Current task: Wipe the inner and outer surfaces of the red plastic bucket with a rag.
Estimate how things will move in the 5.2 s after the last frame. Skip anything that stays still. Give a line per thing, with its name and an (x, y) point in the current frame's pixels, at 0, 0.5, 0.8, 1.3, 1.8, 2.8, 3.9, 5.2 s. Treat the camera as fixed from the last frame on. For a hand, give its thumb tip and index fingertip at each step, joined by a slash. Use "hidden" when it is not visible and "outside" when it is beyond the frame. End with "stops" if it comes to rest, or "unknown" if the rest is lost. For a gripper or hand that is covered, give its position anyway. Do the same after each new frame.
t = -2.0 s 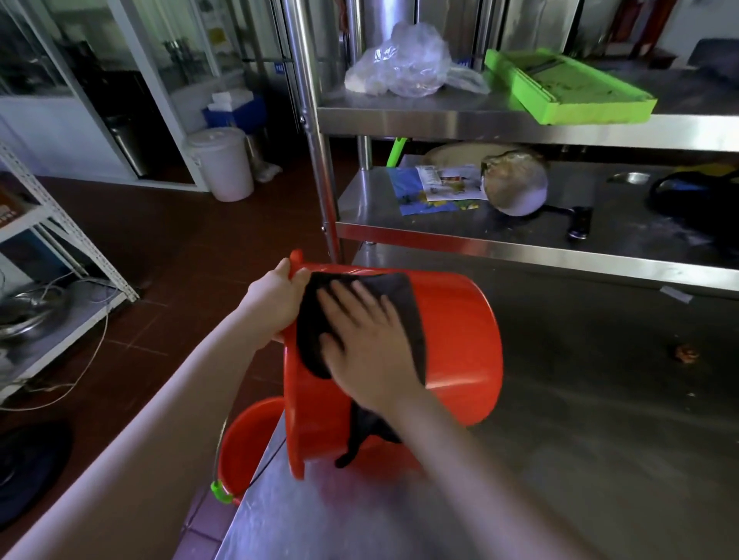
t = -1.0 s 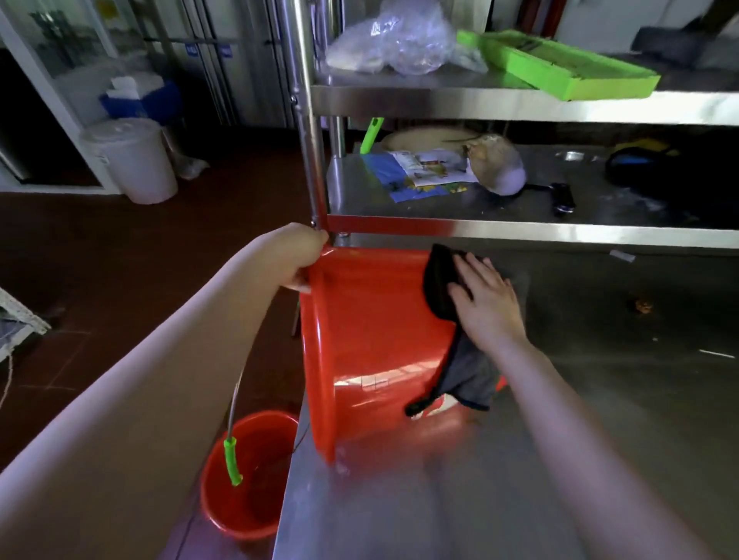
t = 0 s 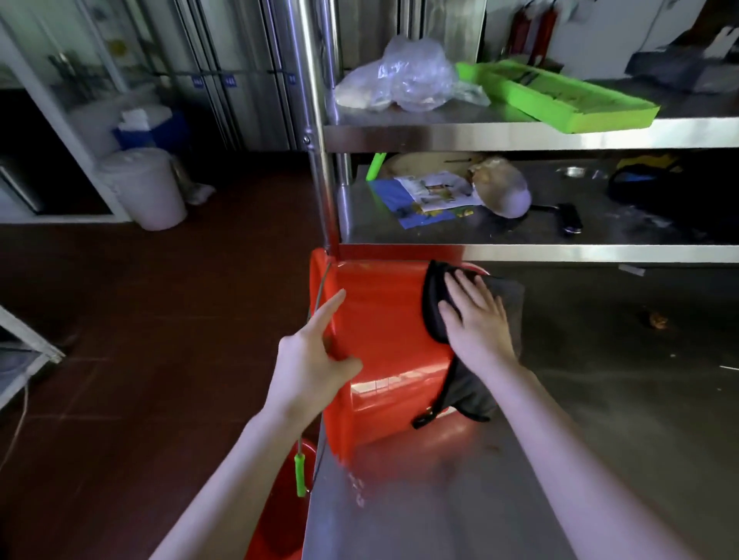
red plastic bucket: (398, 349) (392, 368) (420, 364) (421, 350) (418, 347) (393, 358) (433, 345) (421, 344)
dark gray rag: (471, 341) (458, 342) (401, 345) (426, 332) (439, 327) (371, 344) (504, 336) (472, 330)
left hand: (353, 362)/(343, 287) (319, 328)/(303, 276) (331, 304)/(328, 261) (336, 290)/(333, 253) (369, 333)/(357, 286) (299, 278)/(293, 257) (363, 272)/(351, 242) (356, 296)/(326, 273)
right hand: (442, 304)/(447, 276) (433, 297)/(431, 273) (365, 336)/(357, 299) (392, 324)/(384, 287) (403, 287)/(404, 261) (337, 348)/(330, 308) (485, 289)/(488, 267) (446, 294)/(452, 267)

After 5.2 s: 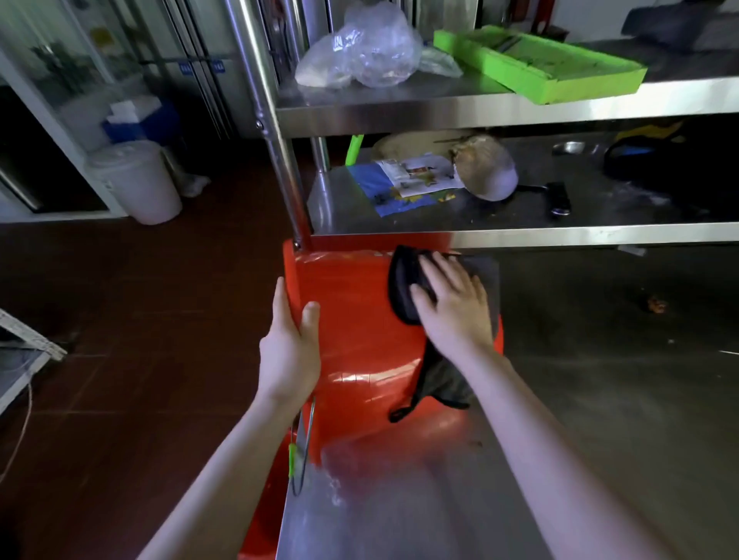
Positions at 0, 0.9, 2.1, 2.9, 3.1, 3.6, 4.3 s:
red plastic bucket: (383, 344) (399, 355) (382, 350) (381, 328) (376, 330) (369, 355) (356, 327)
dark gray rag: (445, 326) (397, 343) (460, 330) (379, 316) (454, 320) (377, 331) (331, 321)
left hand: (309, 296)/(279, 271) (309, 251)/(309, 254) (312, 270)/(300, 236) (304, 321)/(298, 270) (310, 322)/(298, 266) (277, 279)/(261, 249) (278, 317)/(250, 278)
right hand: (416, 288)/(423, 259) (359, 350)/(357, 300) (434, 296)/(442, 265) (349, 311)/(353, 270) (430, 289)/(443, 259) (352, 318)/(353, 279) (302, 331)/(309, 289)

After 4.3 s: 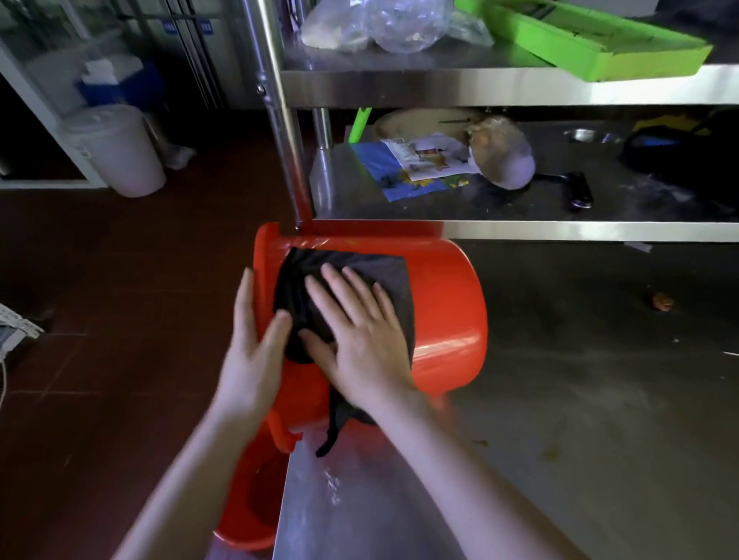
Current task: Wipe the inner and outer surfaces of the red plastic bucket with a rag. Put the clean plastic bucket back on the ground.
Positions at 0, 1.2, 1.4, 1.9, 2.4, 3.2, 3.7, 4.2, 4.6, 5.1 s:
red plastic bucket: (367, 326) (352, 329) (349, 335) (351, 346) (200, 381) outside outside outside (58, 461) (129, 454)
dark gray rag: (344, 321) (391, 357) (389, 362) (471, 514) (464, 514) stops
left hand: (282, 312)/(250, 267) (273, 334)/(238, 292) (284, 340)/(240, 294) (289, 385)/(238, 308) (192, 474)/(173, 400) outside outside outside outside (90, 518)/(90, 508)
right hand: (308, 329)/(315, 281) (353, 415)/(366, 354) (376, 421)/(360, 366) (447, 476)/(444, 424) (274, 433)/(282, 358) outside/(45, 463) outside/(16, 451) (33, 452)/(63, 406) (126, 442)/(145, 423) (179, 443)/(192, 426)

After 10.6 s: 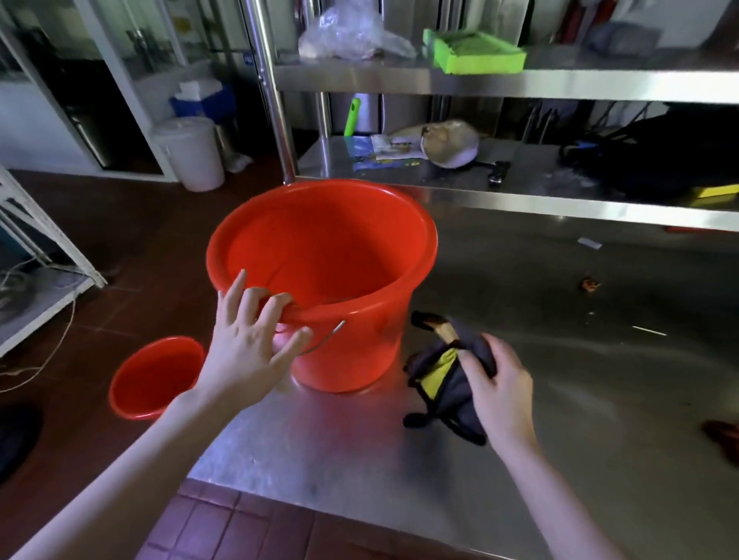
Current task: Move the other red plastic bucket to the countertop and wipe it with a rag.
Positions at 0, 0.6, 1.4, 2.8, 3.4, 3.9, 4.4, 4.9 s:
red plastic bucket: (327, 281) (335, 292) (322, 292) (322, 287) (326, 287) (320, 293) (322, 302) (324, 301)
dark gray rag: (453, 379) (407, 319) (428, 326) (435, 301) (449, 303) (428, 327) (445, 318) (430, 297)
left hand: (304, 329)/(287, 302) (301, 331)/(293, 302) (253, 314)/(257, 311) (293, 326)/(281, 315) (335, 325)/(316, 320) (287, 324)/(292, 313) (288, 351)/(290, 337) (288, 348)/(291, 333)
right hand: (462, 352)/(466, 340) (398, 329)/(406, 304) (399, 270)/(404, 297) (414, 255)/(426, 280) (431, 254)/(428, 269) (384, 281)/(400, 305) (374, 291)/(382, 329) (391, 293)/(396, 317)

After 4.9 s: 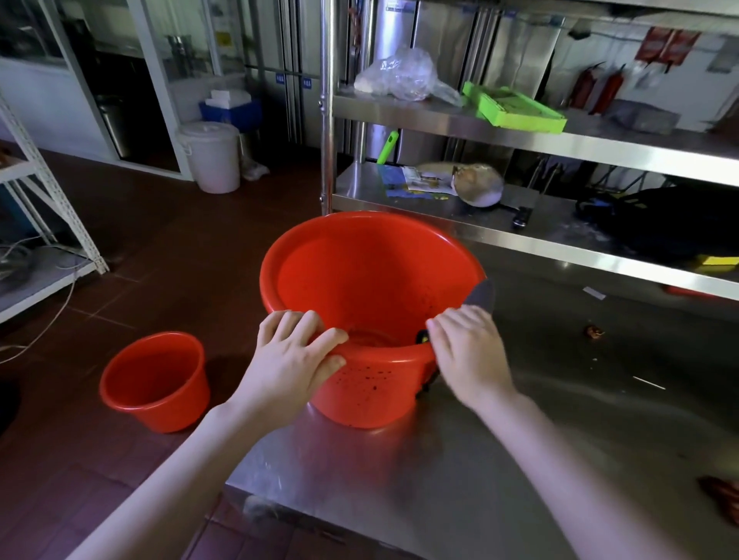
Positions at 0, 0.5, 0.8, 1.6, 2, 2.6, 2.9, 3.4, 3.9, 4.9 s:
red plastic bucket: (372, 314) (377, 315) (378, 311) (384, 297) (387, 295) (384, 292) (388, 295) (392, 294) (367, 294) (311, 319)
dark gray rag: (464, 323) (452, 392) (447, 355) (450, 356) (440, 369) (428, 379) (466, 331) (439, 376) (399, 399) (394, 395)
left hand: (339, 353)/(337, 340) (326, 348)/(330, 325) (323, 331)/(318, 323) (353, 328)/(349, 320) (330, 319)/(330, 306) (320, 314)/(316, 298) (342, 322)/(328, 308) (357, 341)/(347, 325) (312, 354)/(308, 335) (223, 322)/(235, 317)
right hand: (438, 314)/(436, 337) (456, 309)/(467, 334) (418, 313)/(422, 342) (422, 301)/(424, 326) (441, 295)/(449, 322) (419, 301)/(428, 328) (448, 291)/(447, 318) (449, 305)/(460, 334) (366, 329)/(375, 357) (389, 309)/(391, 337)

